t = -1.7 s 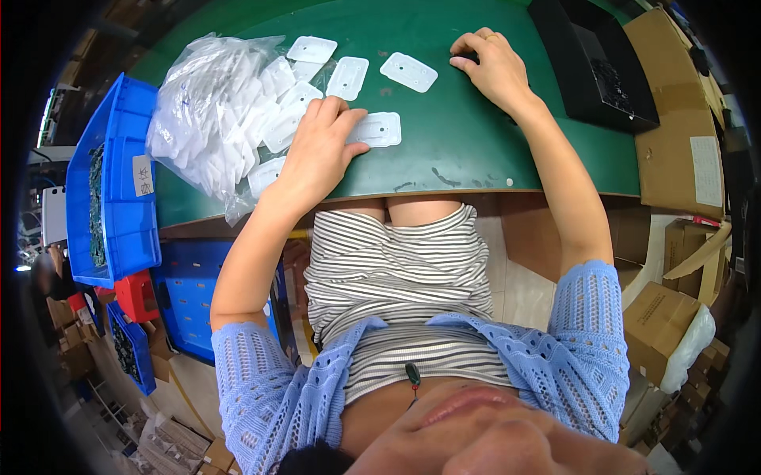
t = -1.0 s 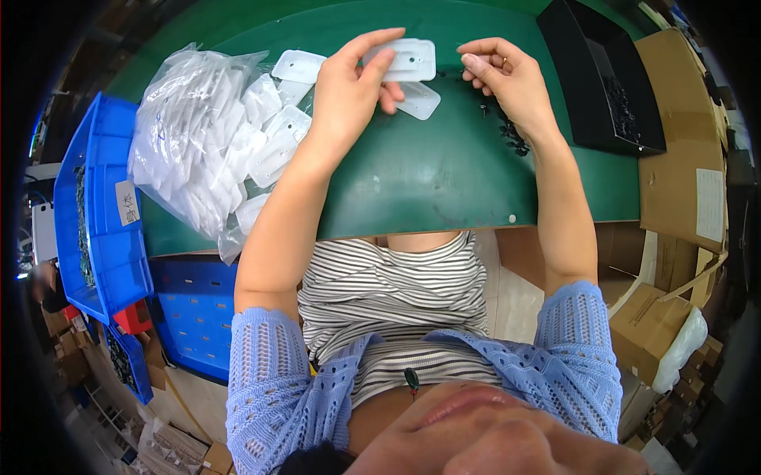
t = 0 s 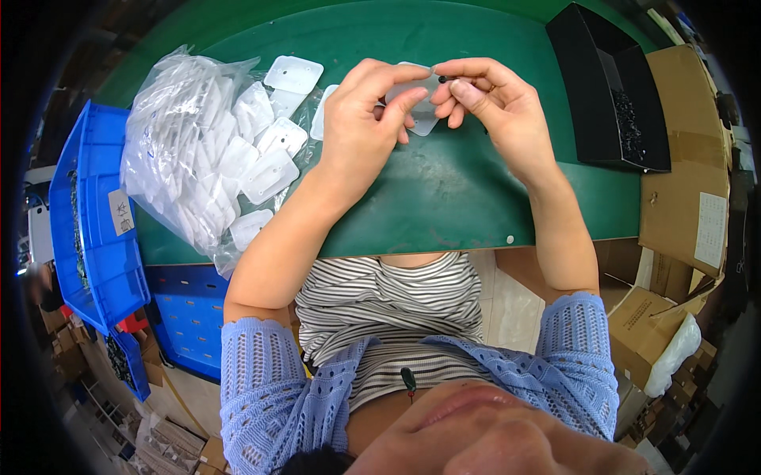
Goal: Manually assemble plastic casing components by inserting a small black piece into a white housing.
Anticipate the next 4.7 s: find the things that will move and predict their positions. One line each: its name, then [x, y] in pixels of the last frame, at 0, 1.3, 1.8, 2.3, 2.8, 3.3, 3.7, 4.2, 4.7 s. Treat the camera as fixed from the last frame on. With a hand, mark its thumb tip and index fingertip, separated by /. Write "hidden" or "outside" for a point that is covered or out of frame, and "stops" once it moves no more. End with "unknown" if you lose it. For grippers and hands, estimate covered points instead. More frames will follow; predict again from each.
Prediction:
white plastic housing: [411, 88] [437, 99] [415, 81] [434, 89] [435, 80] [436, 84] [444, 96] [447, 108] [445, 109]
small black plastic piece: [444, 78] [449, 78] [435, 88] [431, 91] hidden hidden hidden hidden hidden
left hand: [421, 90]/[428, 78] [439, 96]/[440, 93] [425, 95]/[414, 80] [423, 94]/[421, 93] [432, 95]/[425, 93] [431, 97]/[423, 95] [434, 99]/[429, 99] [439, 108]/[434, 109] [435, 104]/[432, 108]
right hand: [458, 81]/[442, 74] [465, 80]/[465, 80] [456, 92]/[460, 86] [446, 99]/[453, 94] [444, 92]/[445, 90] [441, 96]/[447, 97] [446, 109]/[453, 93] [448, 113]/[451, 107] [447, 111]/[446, 103]

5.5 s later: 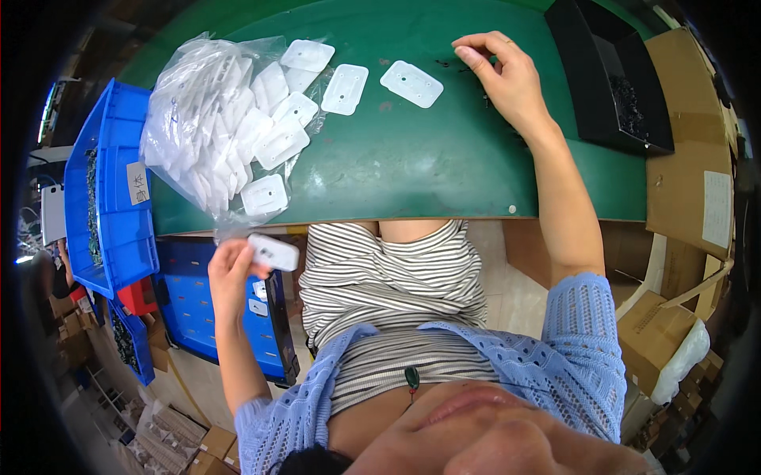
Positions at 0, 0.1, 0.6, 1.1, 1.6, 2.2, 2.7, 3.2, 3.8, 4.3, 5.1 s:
white plastic housing: [272, 252] [256, 268] [256, 291] hidden hidden hidden hidden hidden hidden hidden hidden
white plastic housing: [411, 83] [411, 83] [411, 83] [411, 83] [399, 90] [410, 70] [416, 72] [429, 63] [429, 65] [443, 78] [430, 72]
small black plastic piece: [265, 251] [251, 267] hidden hidden hidden hidden hidden hidden hidden hidden hidden
small black plastic piece: hidden hidden hidden hidden hidden [430, 59] [424, 64] [422, 66] [426, 68] [434, 76] [420, 66]
left hand: [249, 245]/[251, 243] [236, 264]/[238, 263] [250, 282]/[249, 285] [342, 256]/[346, 235] [389, 89]/[385, 59] [413, 69]/[419, 54] [417, 71]/[422, 60] [416, 65]/[416, 67] [420, 63]/[418, 67] [426, 74]/[429, 75] [402, 57]/[406, 49]
right hand: [461, 53]/[460, 48] [467, 47]/[467, 41] [440, 64]/[440, 54] [435, 67]/[431, 58] [450, 57]/[442, 47] [443, 60]/[445, 58] [436, 71]/[439, 68] [435, 71]/[442, 72] [451, 63]/[462, 50] [442, 84]/[451, 78] [449, 64]/[443, 62]

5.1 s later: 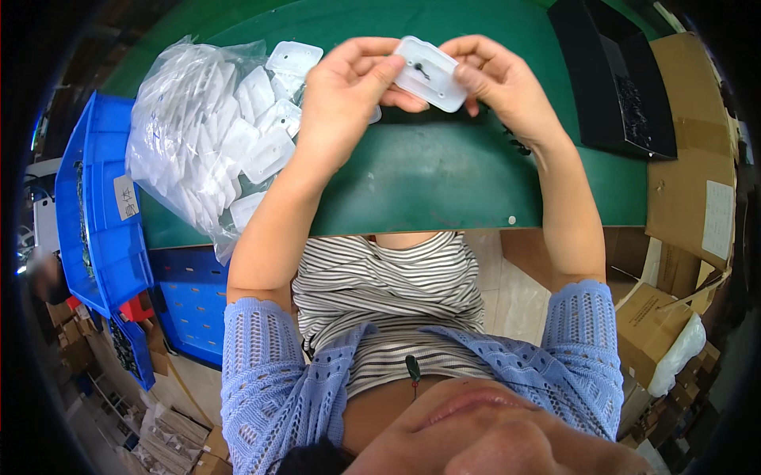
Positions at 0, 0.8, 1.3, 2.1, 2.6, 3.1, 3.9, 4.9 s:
white plastic housing: [429, 74] [252, 293] hidden hidden hidden hidden hidden hidden
white plastic housing: [373, 114] [373, 114] [373, 114] [396, 77] [409, 57] [443, 46] [435, 50] [428, 47]
small black plastic piece: hidden hidden hidden [459, 51] [452, 54] [436, 65] hidden [438, 53]
left hand: [400, 59]/[404, 49] [239, 286]/[241, 289] [256, 242]/[254, 232] [407, 46]/[414, 33] [385, 48]/[391, 34] [432, 69]/[432, 61] [430, 58]/[420, 28] [419, 44]/[414, 44]
right hand: [451, 66]/[444, 62] [491, 62]/[491, 49] [480, 61]/[484, 59] [470, 49]/[459, 35] [465, 52]/[455, 37] [452, 59]/[448, 35] [483, 34]/[480, 37] [451, 57]/[452, 58]

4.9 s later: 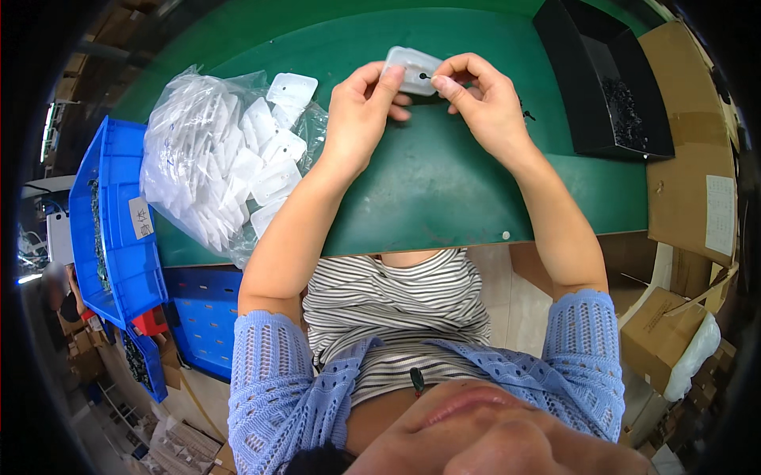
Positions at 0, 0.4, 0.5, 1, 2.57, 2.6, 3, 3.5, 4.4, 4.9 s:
white plastic housing: [414, 71] [422, 76] [422, 77] [421, 73] [320, 241] [308, 256] [247, 291] [272, 358] stops
small black plastic piece: [424, 76] [418, 82] [419, 81] hidden [337, 219] [325, 239] [247, 293] [253, 298] [253, 298] hidden
large blue slotted tray: [212, 318] [212, 318] [212, 318] [212, 318] [212, 318] [212, 318] [212, 318] [212, 318] [212, 318] [229, 343]
left hand: [404, 70]/[401, 69] [408, 86]/[411, 80] [409, 88]/[414, 84] [418, 86]/[412, 84] [325, 211]/[337, 190] [309, 232]/[318, 212] [240, 295]/[242, 294] [268, 297]/[255, 308] [274, 311]/[253, 316] [297, 324]/[290, 316]
right hand: [436, 79]/[438, 80] [433, 89]/[441, 86] [434, 88]/[442, 86] [427, 87]/[437, 88] [459, 86]/[436, 79] [461, 79]/[440, 73] [477, 53]/[459, 57] [479, 53]/[462, 57] [475, 58]/[461, 63] [466, 63]/[454, 67]

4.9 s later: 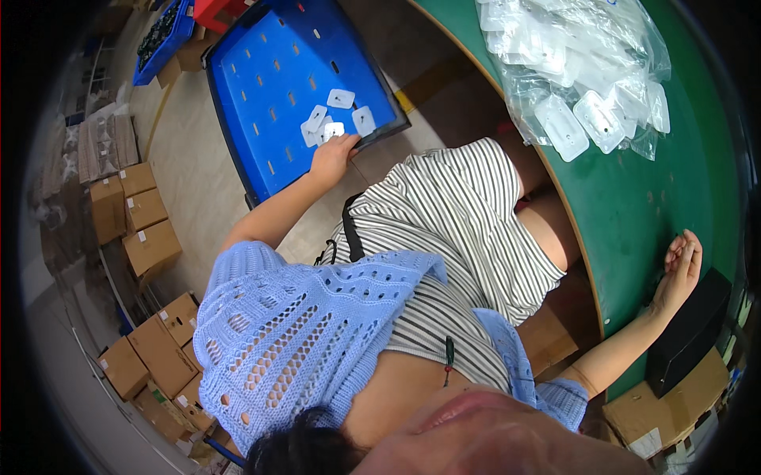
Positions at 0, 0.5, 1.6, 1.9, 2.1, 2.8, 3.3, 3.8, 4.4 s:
white plastic housing: [627, 116] [627, 116] [627, 116] [627, 116] [627, 116] [627, 116] [627, 116] [619, 103] [681, 187]
large blue slotted tray: [297, 97] [283, 93] [291, 113] [296, 110] [305, 110] [339, 101] [367, 93] stops
beige plastic stool: hidden [372, 100] [372, 112] [373, 109] [376, 125] hidden hidden hidden hidden
left hand: [356, 150]/[359, 138] [299, 192]/[306, 185] [356, 131]/[356, 141] [364, 134]/[364, 144] [361, 150]/[361, 159] [344, 255]/[344, 256] [407, 192]/[420, 189] [575, 104]/[616, 108] [688, 184]/[682, 174]
right hand: [691, 243]/[684, 230] [684, 239]/[680, 227] [618, 236]/[611, 230] [556, 195]/[556, 187] [409, 132]/[388, 99] [398, 175]/[388, 171] [419, 201]/[421, 179] [647, 294]/[655, 289] [672, 222]/[676, 221]

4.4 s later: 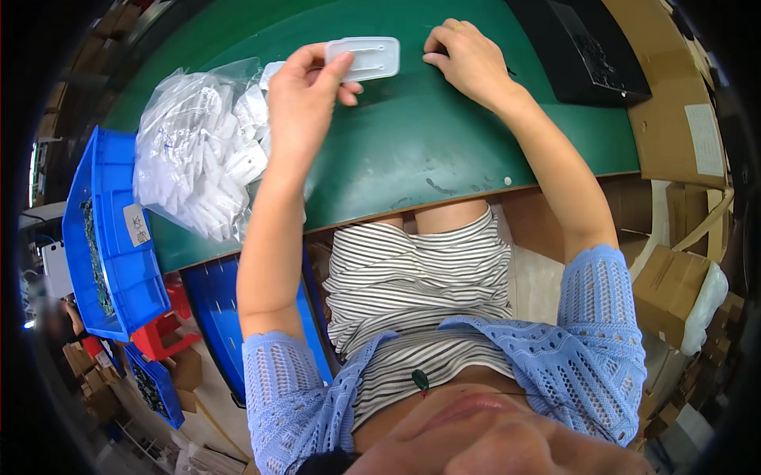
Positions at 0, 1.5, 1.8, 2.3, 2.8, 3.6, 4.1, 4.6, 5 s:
white plastic housing: [363, 58] [386, 64] [388, 58] [383, 66] [402, 79] [401, 86] [374, 67] [392, 77] [402, 81]
small black plastic piece: hidden [383, 67] [381, 65] [381, 71] hidden hidden hidden hidden [393, 80]
left hand: [352, 54]/[348, 57] [377, 71]/[374, 62] [376, 71]/[377, 68] [375, 72]/[373, 74] [390, 81]/[388, 83] [388, 80]/[390, 83] [363, 64]/[364, 73] [382, 77]/[379, 81] [386, 81]/[385, 85]
right hand: [432, 55]/[435, 47] [400, 67]/[405, 65] [398, 67]/[407, 67] [403, 61]/[413, 45] [402, 83]/[413, 73] [400, 89]/[405, 79] [389, 78]/[384, 63] [393, 83]/[393, 69] [398, 82]/[401, 72]

